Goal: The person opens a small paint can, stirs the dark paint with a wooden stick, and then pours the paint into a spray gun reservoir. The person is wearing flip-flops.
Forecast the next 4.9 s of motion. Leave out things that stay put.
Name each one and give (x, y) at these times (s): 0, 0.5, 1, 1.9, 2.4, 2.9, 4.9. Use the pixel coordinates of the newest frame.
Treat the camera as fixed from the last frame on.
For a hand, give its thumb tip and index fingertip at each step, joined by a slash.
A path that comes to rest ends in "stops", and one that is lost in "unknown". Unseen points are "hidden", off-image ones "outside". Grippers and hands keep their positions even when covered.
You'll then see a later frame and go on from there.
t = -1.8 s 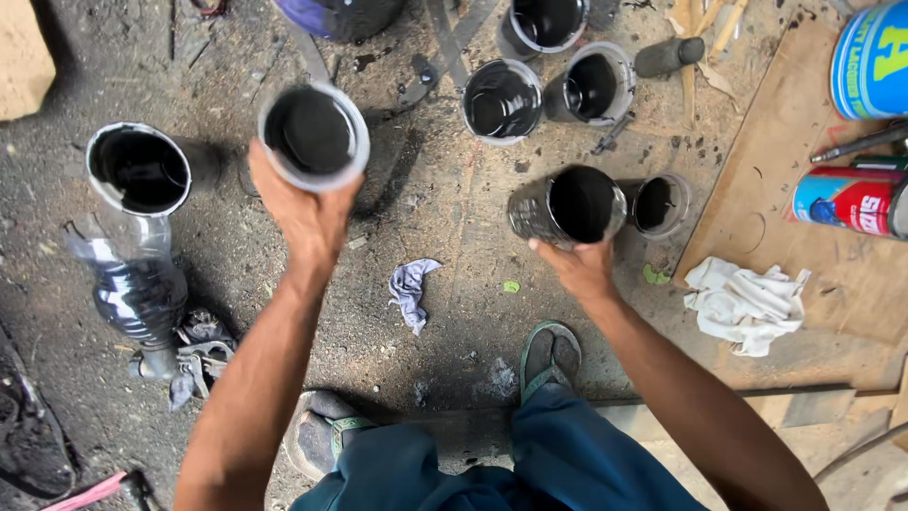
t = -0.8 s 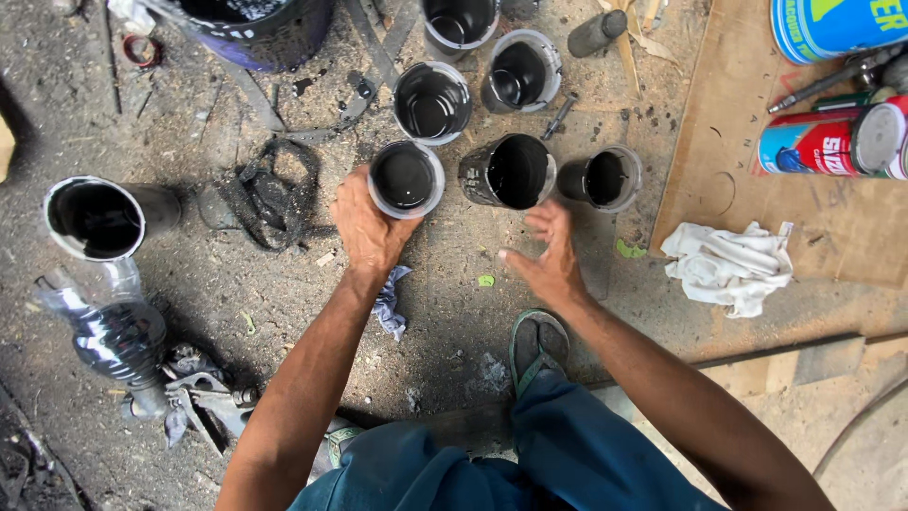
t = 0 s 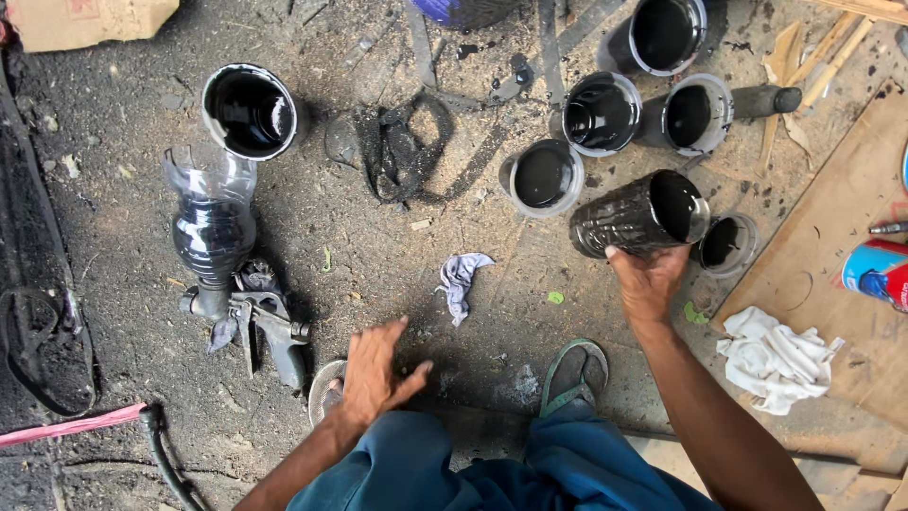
tall black paint-coated container: (638, 216) (582, 154) (385, 46) (387, 61) stops
small crumpled lavender rag: (460, 282) (460, 282) (460, 282) (457, 297) (511, 320) (526, 340) (440, 299)
left hand: (429, 368)/(406, 319) (409, 396)/(393, 352) (398, 391)/(380, 352) (440, 333)/(420, 286) (506, 321)/(507, 303) (530, 335)/(532, 318) (685, 319)/(654, 230)
right hand: (601, 243)/(659, 215) (547, 214)/(576, 173) (381, 108)/(459, 55) (470, 303)/(462, 301) (531, 322)/(524, 319) (542, 344)/(547, 335) unknown

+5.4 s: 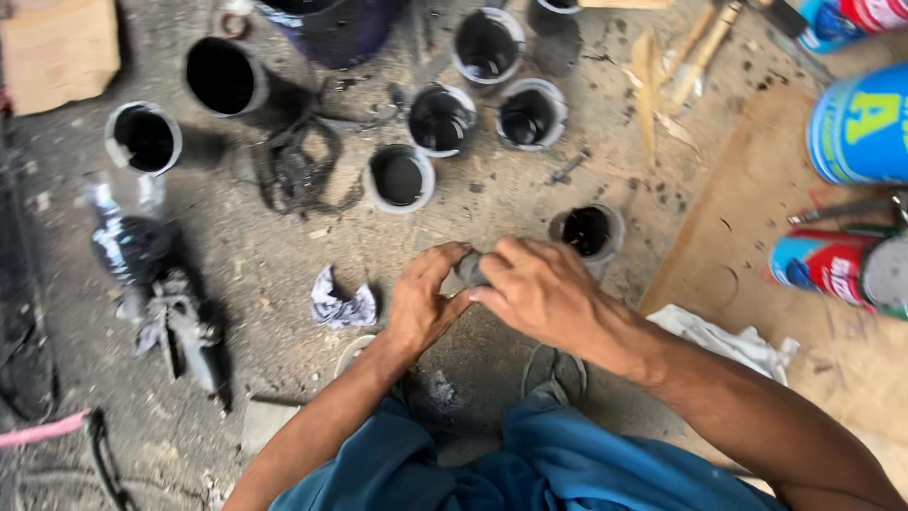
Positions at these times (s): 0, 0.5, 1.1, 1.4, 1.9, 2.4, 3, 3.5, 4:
small grey glass bottle: (461, 274) (475, 289) (447, 257) (447, 260) (450, 258) (472, 263) (479, 265) stops
small dark bottle cap: (475, 268) (476, 294) (477, 316) stops
thin plastic syringe: (569, 168) (569, 168) (569, 168) (564, 168) (570, 171) (502, 258) (505, 260) (507, 262) (515, 248)
left hand: (486, 294)/(471, 253) (486, 302)/(487, 269) (449, 276)/(447, 241) (451, 284)/(443, 245) (459, 279)/(448, 243) (469, 281)/(467, 240) (484, 285)/(479, 247) stops
right hand: (477, 290)/(489, 275) (485, 320)/(484, 321) (510, 277)/(520, 264) (592, 165)/(577, 149) (596, 165)/(587, 158) (528, 265)/(517, 259) (513, 275)/(510, 283) (526, 263)/(514, 264) (530, 242)/(525, 245)

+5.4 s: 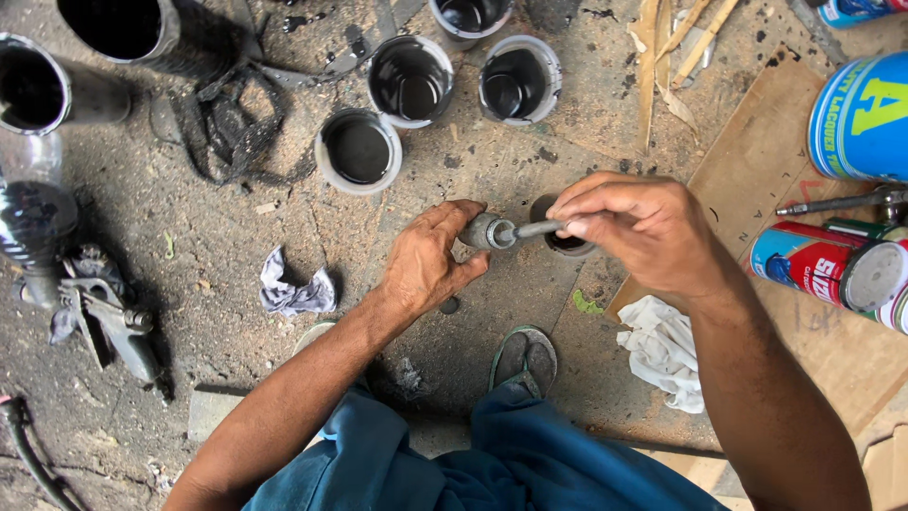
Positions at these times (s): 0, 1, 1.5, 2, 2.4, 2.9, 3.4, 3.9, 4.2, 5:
clear plastic cup of dark paint: (357, 150) (357, 150) (357, 150) (357, 150) (357, 150) (357, 150) (357, 150) (357, 150) (360, 158) (366, 196)
small grey glass bottle: (490, 231) (609, 73) (617, 77) stops
thin plastic syringe: (541, 227) (736, 206) (704, 179) (613, 176) (541, 175) (527, 193) (514, 199) (499, 188) (485, 183) (681, 178)
left hand: (488, 252)/(483, 209) (593, 103)/(599, 62) (578, 201)/(592, 139) (398, 350)/(372, 356) (369, 394)/(353, 392) (374, 411)/(350, 410) (366, 396)/(357, 398) (352, 241)/(331, 270) (370, 205)/(321, 137) (376, 230)/(343, 176)
right hand: (569, 224)/(558, 229) (854, 214)/(832, 201) (803, 193)/(789, 176) (684, 181)/(667, 164) (596, 175)/(576, 161) (573, 194)/(553, 179) (561, 197)/(540, 183) (546, 189)/(525, 173) (532, 182)/(514, 165) (724, 169)/(721, 163)

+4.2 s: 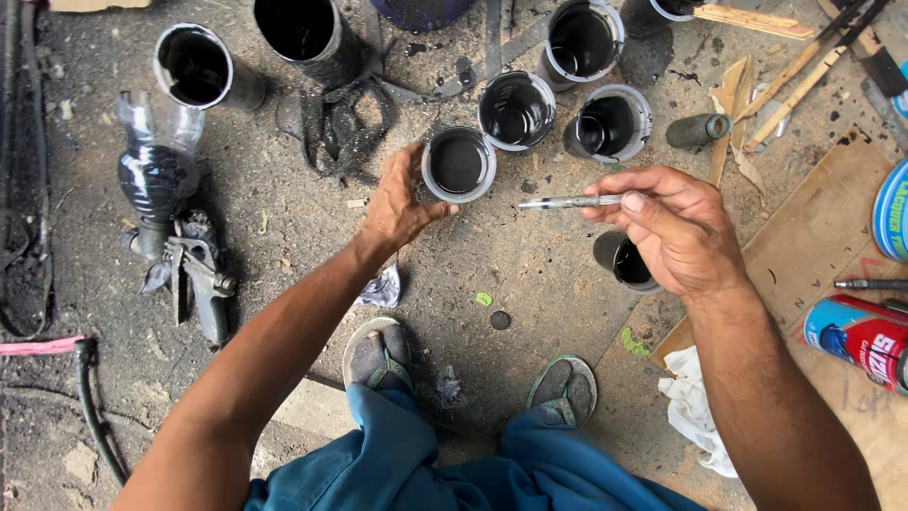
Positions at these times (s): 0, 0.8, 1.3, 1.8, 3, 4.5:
clear plastic cup of dark paint: (458, 165) (451, 201) (479, 234) (483, 252) (475, 254) (504, 245)
thin plastic syringe: (572, 202) (754, 228) (745, 288) hidden hidden (753, 280)
left hand: (458, 207)/(422, 143) (451, 233)/(430, 181) (481, 266)/(461, 207) (476, 282)/(466, 220) (471, 283)/(464, 218) (504, 281)/(490, 219)
right hand: (626, 203)/(611, 186) (789, 228)/(786, 222) (794, 268)/(787, 271) (741, 149)/(744, 124) (733, 145)/(746, 126) unknown

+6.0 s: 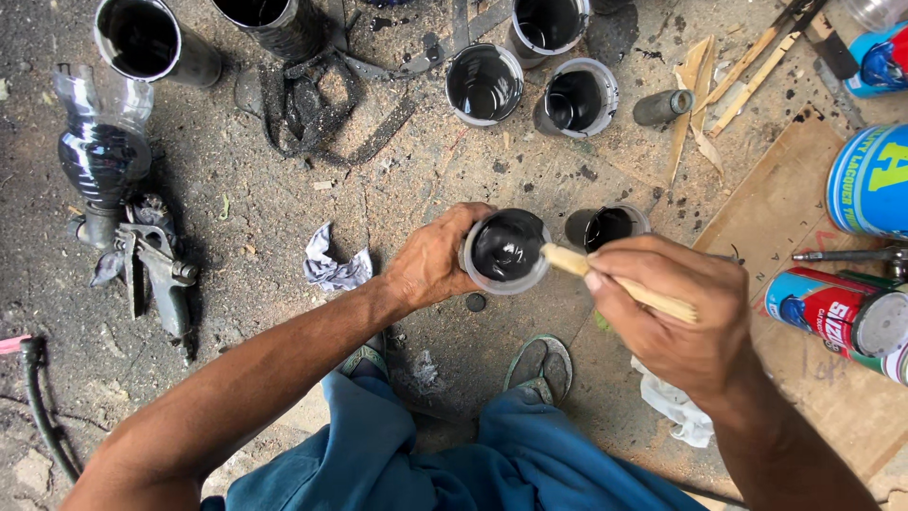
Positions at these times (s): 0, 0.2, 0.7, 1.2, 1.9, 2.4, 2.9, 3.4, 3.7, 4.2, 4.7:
clear plastic cup of dark paint: (506, 251) (506, 252) (502, 252) (499, 251) (496, 246) (496, 251) (492, 252) (504, 253) (502, 249) (498, 250) (488, 241)
wooden stirring stick: (603, 277) (598, 276) (583, 272) (554, 301) (546, 299) (549, 300) (561, 295) (552, 303) (574, 272) (570, 288) (563, 274)
left hand: (499, 284)/(494, 218) (496, 282)/(489, 219) (494, 280)/(486, 220) (492, 274)/(483, 215) (490, 268)/(480, 214) (488, 270)/(481, 217) (484, 273)/(476, 219) (489, 278)/(487, 224) (490, 276)/(484, 221) (487, 278)/(482, 223) (484, 272)/(474, 211)
right hand: (574, 293)/(573, 284) (569, 292)/(568, 284) (573, 280)/(562, 285) (565, 299)/(550, 298) (553, 296)/(543, 292) (562, 298)/(542, 298) (558, 291)/(541, 290) (559, 298)/(557, 294) (575, 279)/(567, 285) (566, 294)/(566, 285) (558, 284)/(556, 280)

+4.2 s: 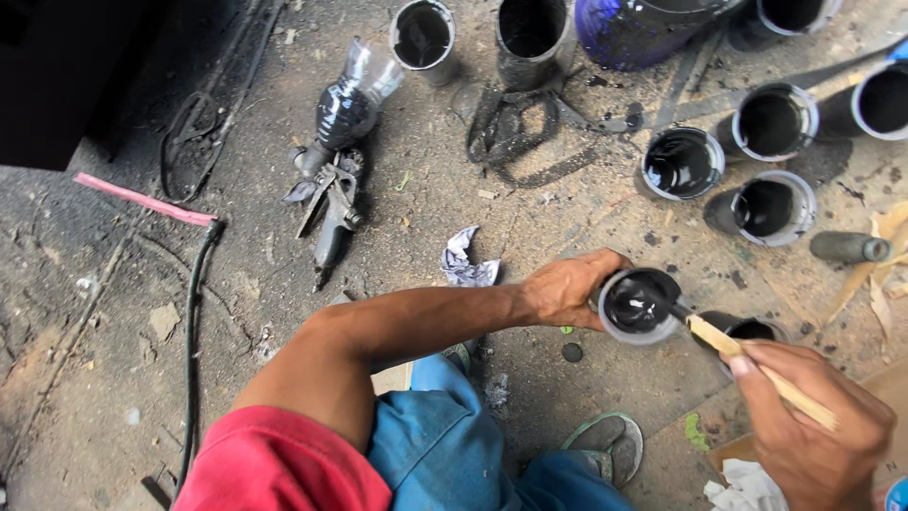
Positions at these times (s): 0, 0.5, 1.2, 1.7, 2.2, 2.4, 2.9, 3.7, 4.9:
wooden stirring stick: (745, 362) (730, 348) (724, 345) (691, 331) (676, 352) (687, 334) (704, 359) (726, 346) (711, 329)
right hand: (716, 370)/(720, 361) (717, 356)/(718, 352) (715, 358)/(697, 350) (699, 358)/(683, 350) (688, 365)/(673, 364) (692, 359)/(676, 357) (716, 361)/(705, 361) (694, 364)/(679, 362) (713, 357)/(700, 353)

